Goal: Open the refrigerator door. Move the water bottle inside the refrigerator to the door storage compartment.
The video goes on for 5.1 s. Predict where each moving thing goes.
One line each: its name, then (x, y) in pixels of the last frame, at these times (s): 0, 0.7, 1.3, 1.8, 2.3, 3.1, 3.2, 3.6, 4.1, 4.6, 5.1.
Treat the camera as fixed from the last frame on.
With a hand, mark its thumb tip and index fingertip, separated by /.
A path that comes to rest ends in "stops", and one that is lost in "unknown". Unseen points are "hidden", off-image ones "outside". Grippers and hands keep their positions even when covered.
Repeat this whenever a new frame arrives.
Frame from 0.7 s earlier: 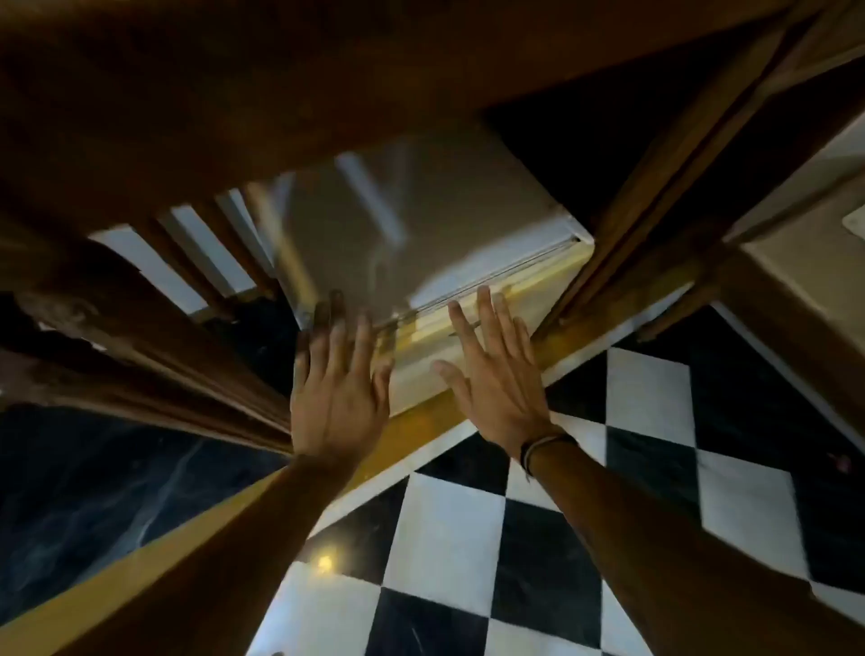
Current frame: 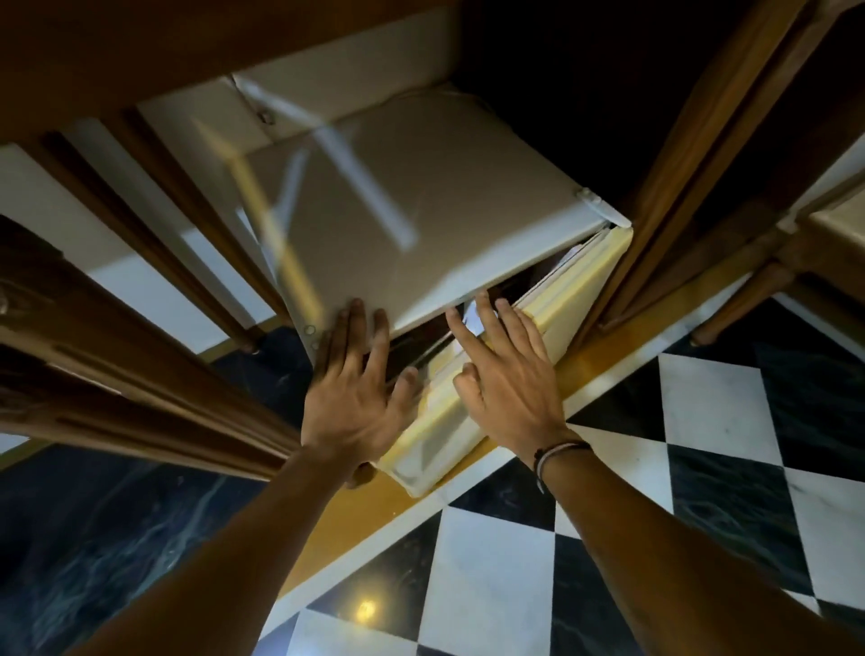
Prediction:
white mini refrigerator door: (500, 372) (668, 459) (679, 444) stops
clear water bottle with pink cap: hidden (570, 444) (579, 422) (559, 415) (552, 380) (546, 399) stops
clear water bottle with pink cap: hidden (414, 334) (414, 334) (414, 334) (414, 334) (410, 346) (407, 346) (412, 398) (542, 465) (562, 449) (541, 469)
left hand: (405, 364)/(376, 308) (397, 368)/(363, 320) (377, 356)/(344, 307) (382, 354)/(350, 305) (380, 358)/(345, 306) (379, 353)/(347, 307) (376, 352)/(345, 307) (379, 354)/(348, 308) (380, 357)/(345, 308) (374, 353)/(346, 308) (376, 351)/(342, 307)
right hand: (479, 372)/(465, 319) (710, 444)/(699, 406) (601, 468)/(611, 450) (600, 431)/(597, 409) (585, 351)/(578, 334) (414, 343)/(427, 328) (418, 340)/(425, 329) (460, 370)/(458, 354) (573, 385)/(570, 378) (602, 379)/(596, 359) (496, 353)/(511, 337)

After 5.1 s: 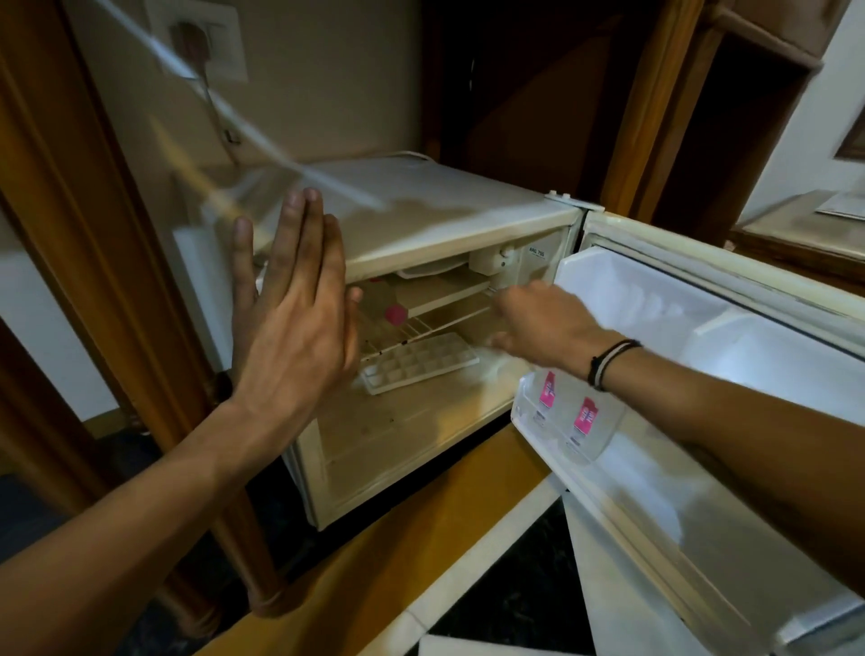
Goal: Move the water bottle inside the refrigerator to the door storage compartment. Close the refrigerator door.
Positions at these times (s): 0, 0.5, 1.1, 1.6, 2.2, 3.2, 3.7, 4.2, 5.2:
white mini refrigerator door: (703, 433) (703, 433) (703, 433) (703, 433) (703, 433) (703, 433) (703, 433) (703, 433) (670, 446)
clear water bottle with pink cap: (595, 413) (595, 413) (595, 413) (595, 413) (595, 413) (622, 421) (621, 416) (619, 416) (541, 425)
clear water bottle with pink cap: (378, 302) (382, 310) (419, 322) (571, 373) (638, 401) (660, 442) stops
left hand: (348, 278)/(311, 203) (349, 276)/(310, 204) (347, 277)/(308, 203) (341, 283)/(304, 216) (342, 278)/(311, 249) (352, 278)/(316, 247) (356, 280)/(319, 247) (361, 280)/(317, 251) (365, 281)/(325, 270)
right hand: (492, 337)/(506, 319) (390, 345)/(378, 318) (443, 350)/(454, 338) (572, 298)/(574, 285) (613, 329)/(613, 308) (674, 381)/(650, 354) (646, 361)/(638, 338) (622, 366)/(639, 334) (612, 309)/(624, 288)

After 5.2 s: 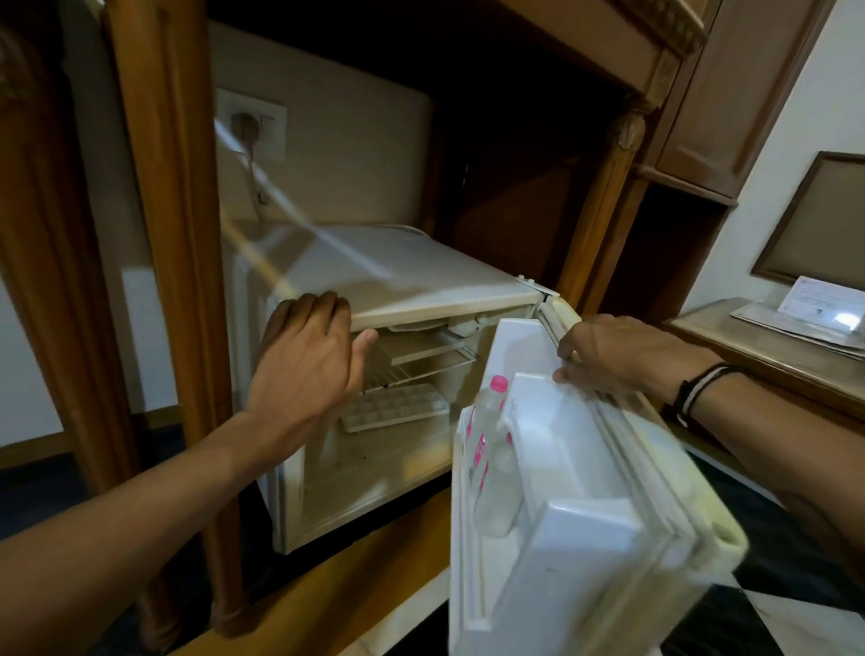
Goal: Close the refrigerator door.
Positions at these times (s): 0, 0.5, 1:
white mini refrigerator door: (581, 480) (434, 448) (422, 406)
left hand: (367, 331)/(334, 319) (371, 287)/(334, 339) (367, 329)/(338, 316)
right hand: (550, 374)/(563, 359) (459, 327)/(458, 329) (440, 305)/(435, 288)

